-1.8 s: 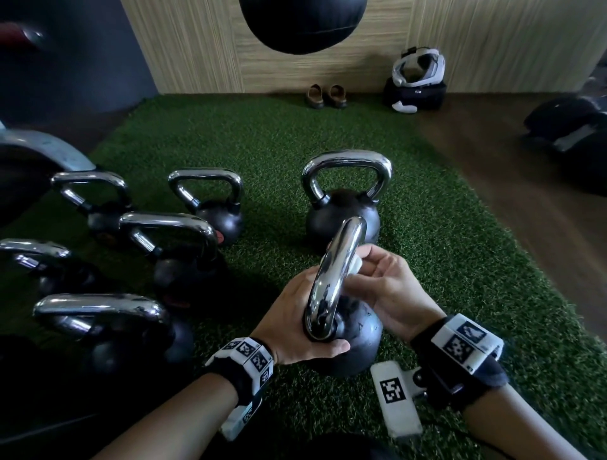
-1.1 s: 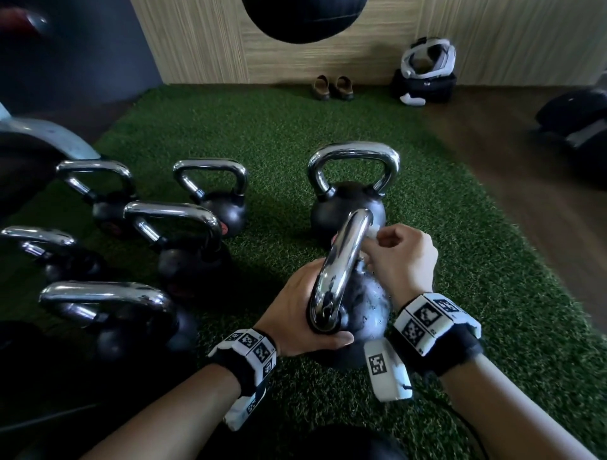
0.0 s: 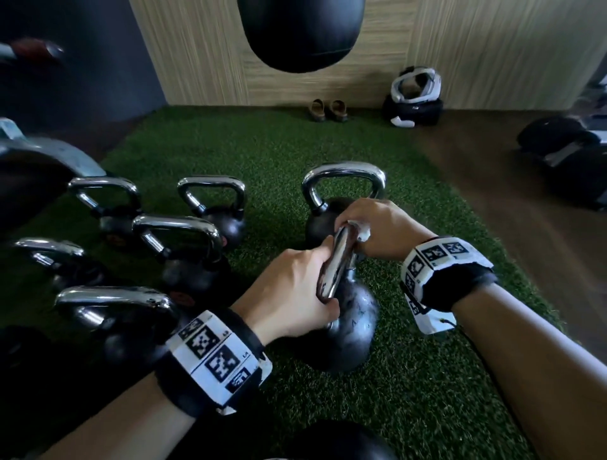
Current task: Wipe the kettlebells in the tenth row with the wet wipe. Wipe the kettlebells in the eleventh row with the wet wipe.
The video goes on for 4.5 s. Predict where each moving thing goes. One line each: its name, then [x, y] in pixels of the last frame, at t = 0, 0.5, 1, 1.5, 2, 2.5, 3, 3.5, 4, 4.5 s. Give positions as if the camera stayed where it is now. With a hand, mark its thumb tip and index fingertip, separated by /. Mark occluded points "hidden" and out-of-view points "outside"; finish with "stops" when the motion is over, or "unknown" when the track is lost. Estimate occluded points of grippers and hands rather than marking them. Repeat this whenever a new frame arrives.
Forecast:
black kettlebell with chrome handle: [340, 305] [347, 303] [347, 304] [354, 325] stops
white wet wipe: [361, 230] [400, 251] [411, 262] [398, 191] [343, 153] [360, 163] [390, 187] [379, 219] [346, 175] [330, 153]
left hand: [333, 297]/[344, 254] [316, 281]/[350, 225] [314, 269]/[337, 231] [322, 221]/[302, 204] [342, 213]/[326, 207] [338, 210]/[326, 198] [337, 212]/[325, 196] [333, 214]/[321, 217] [339, 161]/[350, 173] [329, 147]/[328, 136]
right hand: [351, 245]/[335, 231] [390, 262]/[381, 249] [390, 275]/[386, 239] [394, 196]/[382, 180] [343, 153]/[340, 144] [371, 166]/[359, 158] [382, 184]/[379, 183] [378, 220]/[376, 222] [348, 175]/[354, 163] [371, 199]/[380, 187]

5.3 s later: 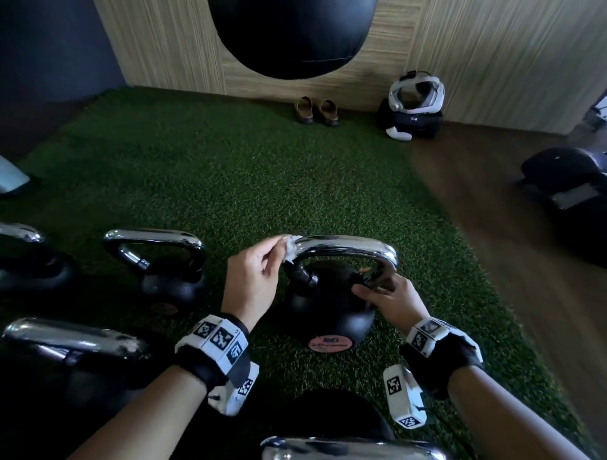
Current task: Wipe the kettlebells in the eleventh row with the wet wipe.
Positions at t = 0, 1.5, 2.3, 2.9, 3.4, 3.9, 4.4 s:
white wet wipe: [290, 248] [329, 247] [335, 221] [334, 240] [329, 292] [325, 310] [334, 241]
left hand: [282, 242]/[288, 233] [334, 251]/[327, 267] [343, 226]/[345, 221] [333, 254]/[335, 241] [324, 303]/[322, 287] [327, 319]/[331, 309] [324, 239]/[329, 239]
right hand: [353, 291]/[361, 271] [353, 295]/[346, 282] [332, 294]/[346, 265] [334, 293]/[348, 264] [331, 291]/[348, 263] [333, 291]/[349, 264] [336, 265]/[336, 226]

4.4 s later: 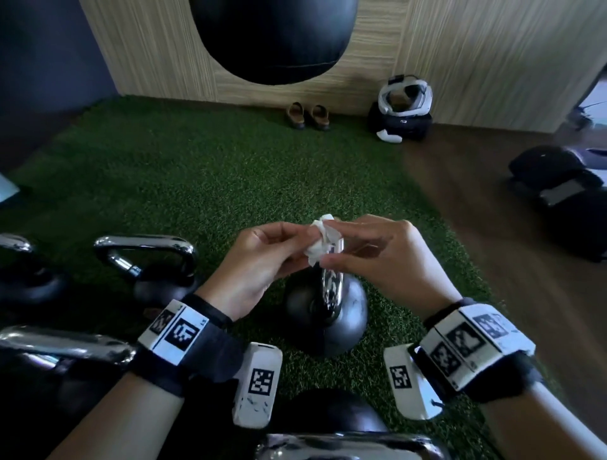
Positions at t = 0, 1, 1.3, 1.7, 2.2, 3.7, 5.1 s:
white wet wipe: [322, 240] [359, 260] [346, 252] [350, 235] [346, 228] [335, 309] [349, 232]
left hand: [312, 237]/[317, 238] [348, 315]/[320, 268] [342, 316]/[323, 268] [341, 317]/[321, 269] [339, 316]/[322, 267] [337, 323]/[319, 270] [335, 321]/[318, 270]
right hand: [323, 263]/[323, 225] [357, 262]/[361, 253] [340, 258]/[341, 261] [346, 237]/[345, 228] [352, 232]/[345, 216] [330, 298]/[322, 299] [334, 237]/[346, 234]

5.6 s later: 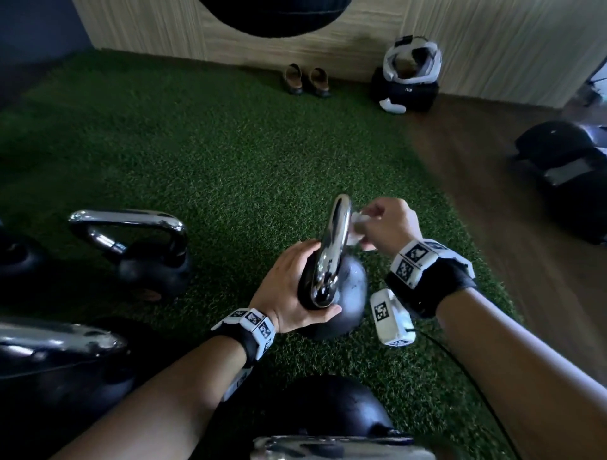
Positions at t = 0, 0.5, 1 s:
white wet wipe: [357, 226] [356, 204] [378, 216]
left hand: [339, 307]/[317, 245] [357, 287]/[346, 249] [313, 263]/[337, 215]
right hand: [356, 228]/[361, 221] [347, 209]/[329, 203] [359, 221]/[352, 212]

